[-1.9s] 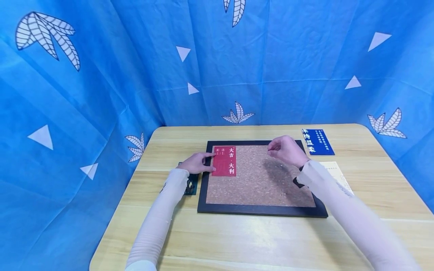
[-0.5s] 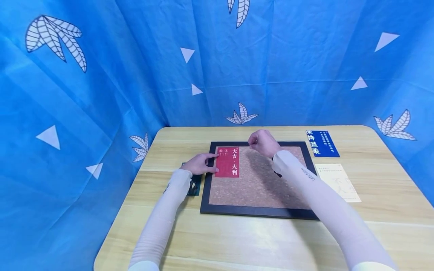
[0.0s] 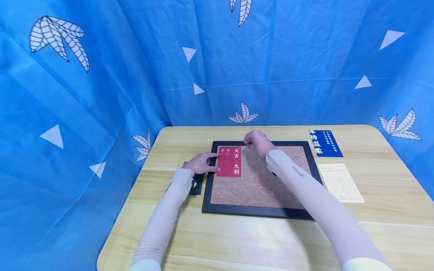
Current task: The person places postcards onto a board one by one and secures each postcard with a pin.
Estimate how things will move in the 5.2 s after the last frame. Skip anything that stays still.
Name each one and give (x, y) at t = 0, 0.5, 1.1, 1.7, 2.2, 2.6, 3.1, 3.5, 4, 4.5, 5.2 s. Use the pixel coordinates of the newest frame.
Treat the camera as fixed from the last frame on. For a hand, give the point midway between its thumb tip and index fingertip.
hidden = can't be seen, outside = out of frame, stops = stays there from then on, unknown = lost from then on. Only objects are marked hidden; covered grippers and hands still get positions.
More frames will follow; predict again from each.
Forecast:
right hand: (244, 145) (241, 146) (238, 147) (237, 148) (238, 148) (240, 149) (238, 150) (234, 151) (237, 147) (241, 149) (241, 149)

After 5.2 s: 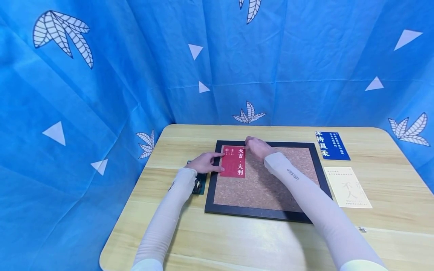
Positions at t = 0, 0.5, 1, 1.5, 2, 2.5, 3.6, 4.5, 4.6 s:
right hand: (245, 150) (245, 150) (245, 151) (245, 151) (245, 151) (246, 151) (248, 150) (289, 149) (294, 151)

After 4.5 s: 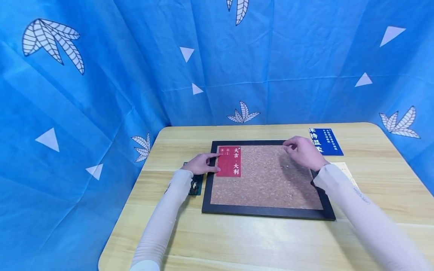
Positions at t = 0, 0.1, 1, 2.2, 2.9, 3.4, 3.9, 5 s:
left hand: (218, 162) (218, 162) (217, 162) (211, 165) stops
right hand: (282, 147) (287, 148) (327, 154) (348, 140) (345, 136) (341, 140) (337, 143) (334, 150)

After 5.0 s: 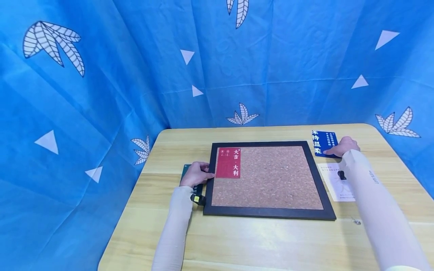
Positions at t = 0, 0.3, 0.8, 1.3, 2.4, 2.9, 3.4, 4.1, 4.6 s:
blue postcard with white characters: (327, 144) (328, 144) (327, 144) hidden (321, 138) (311, 139) (300, 141) (285, 148) (276, 151)

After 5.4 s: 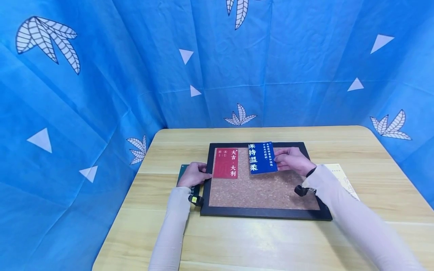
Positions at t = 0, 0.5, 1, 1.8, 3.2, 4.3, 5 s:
right hand: (272, 158) (268, 161) (267, 164) stops

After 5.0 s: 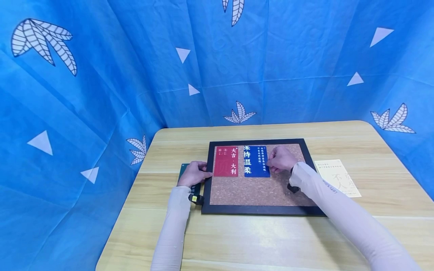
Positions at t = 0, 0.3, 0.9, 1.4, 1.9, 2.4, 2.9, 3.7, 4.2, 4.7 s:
left hand: (207, 169) (207, 167) (222, 166) (244, 179) (245, 168) stops
right hand: (267, 163) (266, 164) (266, 164) (266, 163) (266, 163) (266, 163) (266, 163) (270, 162) (296, 163) (320, 178)

